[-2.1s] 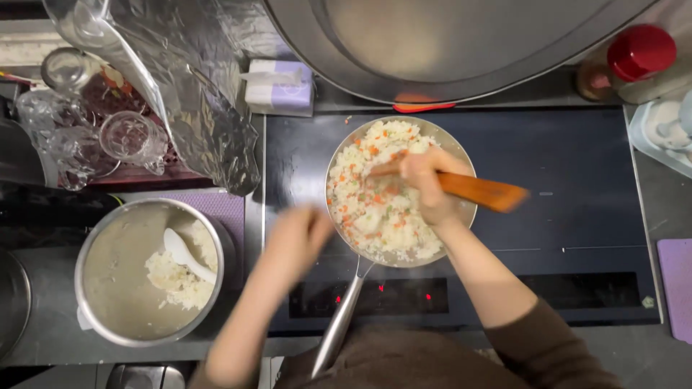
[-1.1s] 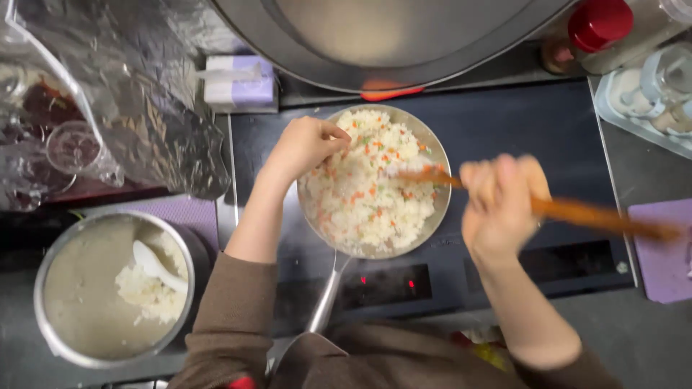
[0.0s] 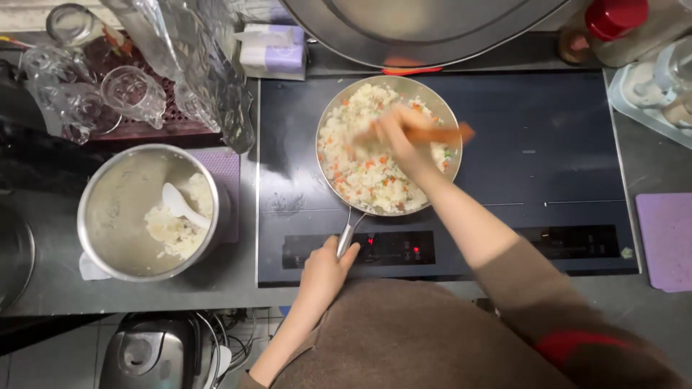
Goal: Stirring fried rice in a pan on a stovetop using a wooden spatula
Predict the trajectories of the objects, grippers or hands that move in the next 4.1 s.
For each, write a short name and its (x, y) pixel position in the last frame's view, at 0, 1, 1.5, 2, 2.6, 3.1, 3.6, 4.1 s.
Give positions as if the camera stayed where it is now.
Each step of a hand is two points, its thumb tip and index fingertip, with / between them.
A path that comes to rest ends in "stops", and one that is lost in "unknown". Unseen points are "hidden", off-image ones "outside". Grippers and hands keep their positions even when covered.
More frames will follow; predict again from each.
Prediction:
wooden spatula: (414, 135) (427, 110) (421, 119) (379, 77) (392, 102) (401, 81) (363, 63) (382, 95)
steel frying pan of fried rice: (389, 146) (393, 143) (392, 140) (389, 140) (387, 142) (388, 140) (377, 135) (377, 139)
right hand: (387, 105)/(392, 138) (383, 95)/(405, 124) (387, 104)/(408, 126) (352, 64)/(370, 87) (358, 98)/(374, 110) (373, 60)/(381, 86) (334, 50)/(351, 68) (356, 85)/(366, 100)

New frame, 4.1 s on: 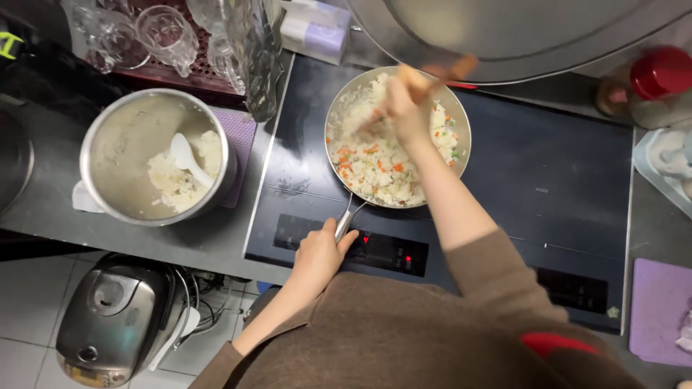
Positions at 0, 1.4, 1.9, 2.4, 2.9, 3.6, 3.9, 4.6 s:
wooden spatula: (414, 95) (412, 104) (460, 182) (367, 201) (437, 195) (436, 227) (398, 210) (382, 179)
steel frying pan of fried rice: (398, 138) (396, 136) (390, 138) (387, 141) (390, 141) (380, 138) (380, 136) (382, 131)
left hand: (357, 233)/(333, 233) (354, 230)/(333, 228) (344, 244)/(333, 228) (343, 244)/(334, 233) (341, 244)/(335, 234) (347, 250)/(348, 247) (355, 254)/(354, 257) (357, 256)/(350, 263)
right hand: (390, 79)/(397, 96) (382, 87)/(393, 107) (425, 167)/(430, 166) (358, 189)/(356, 186) (417, 185)/(413, 178) (422, 241)/(411, 203) (381, 212)/(378, 194) (358, 180)/(365, 189)

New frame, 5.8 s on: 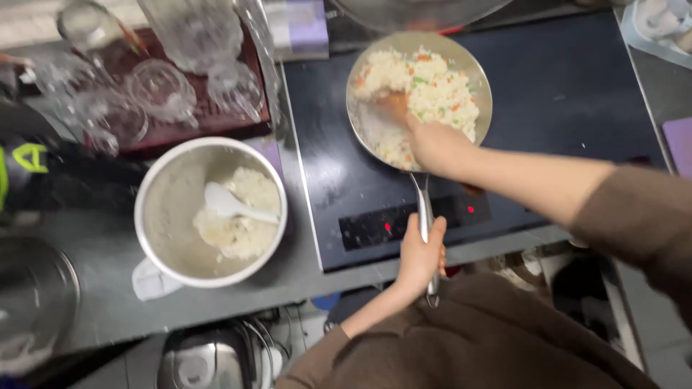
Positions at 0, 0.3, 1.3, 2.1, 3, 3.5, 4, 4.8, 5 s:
wooden spatula: (428, 140) (437, 153) (447, 137) (435, 130) (445, 148) (435, 130) (438, 130) (496, 155) (501, 159)
right hand: (409, 138)/(410, 135) (408, 151)/(415, 154) (414, 132)/(426, 139) (411, 130)/(425, 139) (403, 128)/(412, 129) (402, 108)/(412, 110) (412, 112)/(412, 103) (512, 168)/(499, 159) (519, 171)/(528, 170)

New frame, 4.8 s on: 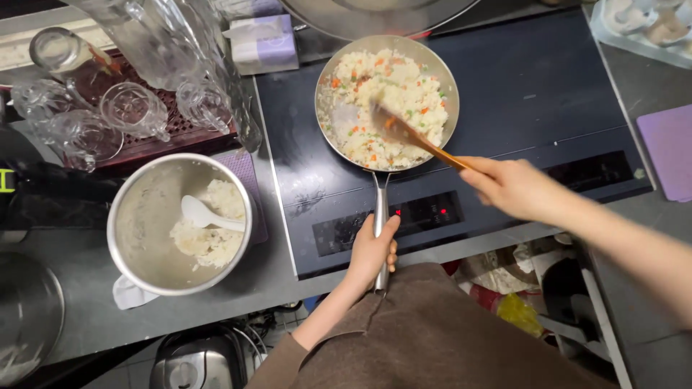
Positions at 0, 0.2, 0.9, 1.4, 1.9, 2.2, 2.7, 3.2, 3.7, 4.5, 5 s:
wooden spatula: (449, 158) (456, 162) (439, 118) (507, 123) (465, 146) (493, 143) (483, 152) (466, 146) (480, 151) (466, 187) (466, 187)
steel frying pan of fried rice: (387, 104) (384, 103) (383, 103) (381, 99) (376, 101) (391, 101) (394, 109) (395, 109) (403, 107) (411, 113) (411, 115)
left hand: (397, 218)/(394, 226) (399, 217)/(392, 227) (396, 219)/(387, 230) (395, 218)/(387, 229) (397, 239)/(392, 224) (395, 239)/(385, 222) (404, 242)/(399, 229) (404, 243)/(401, 231) (401, 244)/(399, 233) (387, 246)/(385, 235) (388, 245)/(385, 239)
right hand: (463, 171)/(454, 162) (470, 174)/(482, 172) (449, 128)/(448, 114) (509, 137)/(494, 121) (460, 153)/(454, 145) (479, 153)/(475, 148) (470, 159)/(468, 154) (451, 154)/(461, 150) (463, 161)/(464, 158) (513, 188)/(493, 205) (401, 256)/(406, 260)

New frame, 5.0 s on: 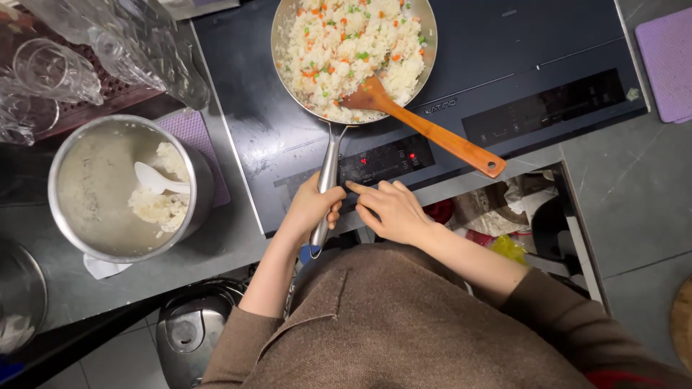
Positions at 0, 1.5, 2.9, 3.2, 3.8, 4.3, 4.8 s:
wooden spatula: (424, 126) (486, 35) (460, 47) (450, 76) (486, 69) (452, 80) (406, 94)
steel frying pan of fried rice: (355, 45) (353, 42) (354, 40) (354, 40) (357, 44) (329, 56) (327, 57)
left hand: (343, 196)/(342, 189) (344, 196)/(344, 185) (345, 197)/(346, 187) (346, 198)/(346, 190) (346, 199)/(346, 187) (334, 212)/(332, 203) (335, 213)/(330, 196)
right hand: (358, 206)/(364, 210) outside/(478, 29) outside/(461, 41) (479, 26)/(452, 68) (501, 27)/(467, 80) (460, 38)/(435, 80) (426, 48)/(401, 97)

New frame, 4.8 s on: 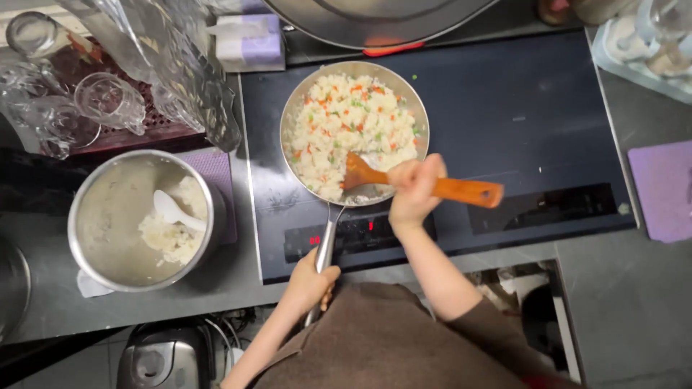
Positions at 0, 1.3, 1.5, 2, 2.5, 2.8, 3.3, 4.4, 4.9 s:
wooden spatula: (422, 185) (348, 221) (355, 229) (371, 229) (373, 214) (368, 171) (475, 136) (405, 187) (408, 200)
left hand: (336, 276)/(334, 257) (334, 275)/(334, 260) (336, 276)/(333, 261) (335, 278)/(334, 270) (337, 278)/(335, 269) (340, 279)/(338, 271) (342, 280)/(339, 261) (338, 280)/(334, 272) (338, 282)/(334, 274)
right hand: (445, 156)/(417, 190) (313, 233)/(326, 241) (319, 236)/(345, 245) (336, 235)/(364, 242) (348, 220)/(368, 222) (358, 169)/(369, 191) (448, 128)/(447, 135) (395, 196)/(389, 182) (402, 212)/(403, 212)

